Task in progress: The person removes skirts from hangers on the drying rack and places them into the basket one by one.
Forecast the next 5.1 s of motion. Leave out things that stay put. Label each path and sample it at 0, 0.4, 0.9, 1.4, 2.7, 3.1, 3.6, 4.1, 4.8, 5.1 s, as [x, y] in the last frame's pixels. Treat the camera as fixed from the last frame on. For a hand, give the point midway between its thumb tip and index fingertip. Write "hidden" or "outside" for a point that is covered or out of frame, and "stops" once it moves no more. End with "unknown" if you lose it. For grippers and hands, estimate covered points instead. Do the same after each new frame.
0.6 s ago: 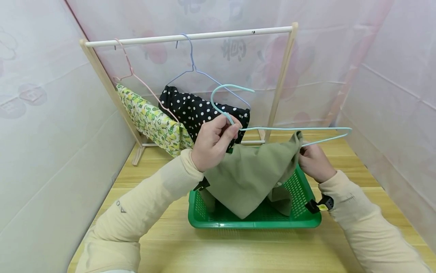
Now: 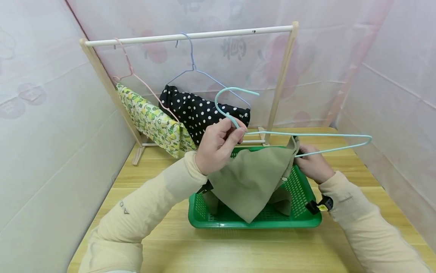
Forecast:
mint green wire hanger: [266, 134] [269, 134] [272, 133] [265, 125] [265, 124] [267, 126] [265, 120] [265, 115] [264, 124] [267, 130]
left hand: [246, 132] [247, 131] [248, 131] [237, 125] [242, 126] [244, 128] [236, 124] [230, 116] [238, 122] [247, 128]
right hand: [294, 154] [292, 158] [292, 163] [294, 166] [279, 156] [276, 162] [282, 166] [291, 192] [276, 192] [272, 187]

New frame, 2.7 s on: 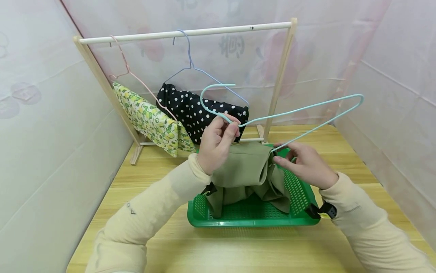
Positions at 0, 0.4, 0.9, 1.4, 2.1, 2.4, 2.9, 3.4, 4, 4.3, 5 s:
olive green skirt: [245, 173] [246, 174] [244, 174] [245, 180] [247, 185] stops
mint green wire hanger: [264, 122] [266, 124] [264, 119] [264, 113] [264, 122] [266, 128] [271, 135] [280, 138] [278, 138] [272, 136] [257, 142]
left hand: [241, 124] [243, 126] [235, 123] [229, 114] [237, 120] [246, 126] [258, 132] [260, 133] [259, 132] [262, 134] [257, 135]
right hand: [278, 155] [276, 161] [282, 165] [290, 190] [275, 191] [271, 186] [264, 179] [264, 171] [264, 167] [266, 165] [267, 196]

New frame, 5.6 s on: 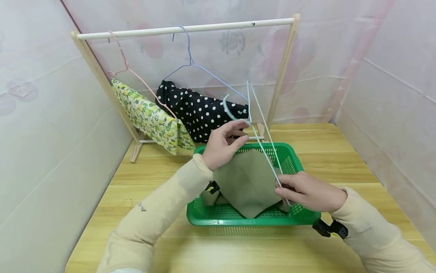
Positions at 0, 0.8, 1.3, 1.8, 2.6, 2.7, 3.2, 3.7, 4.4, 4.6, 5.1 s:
mint green wire hanger: [261, 140] [278, 117] [281, 108] [279, 93] [283, 77] [286, 73] [280, 77] [281, 79] [277, 80] [271, 79] [271, 79]
left hand: [252, 130] [222, 155] [209, 173] [205, 179] [200, 183] stops
right hand: [284, 197] [311, 165] [326, 141] [329, 119] [342, 97] [344, 94] [337, 93] [335, 93] [343, 98] [342, 100] [332, 103]

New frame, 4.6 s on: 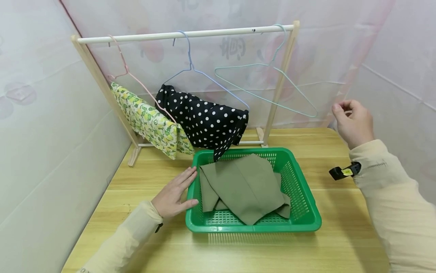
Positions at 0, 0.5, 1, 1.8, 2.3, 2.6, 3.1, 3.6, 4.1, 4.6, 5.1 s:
right hand: [341, 106] [332, 109] [308, 112] [264, 107] [249, 105] [244, 108] stops

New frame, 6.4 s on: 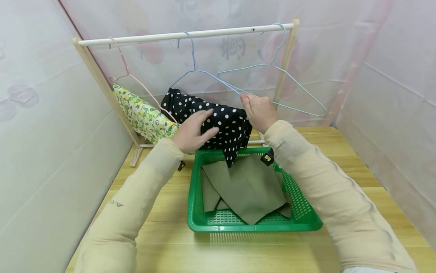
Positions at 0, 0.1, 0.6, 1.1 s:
blue wire hanger: [202, 82] [201, 82] [200, 73] [199, 72]
left hand: [217, 118] [218, 107] [216, 75] [212, 73]

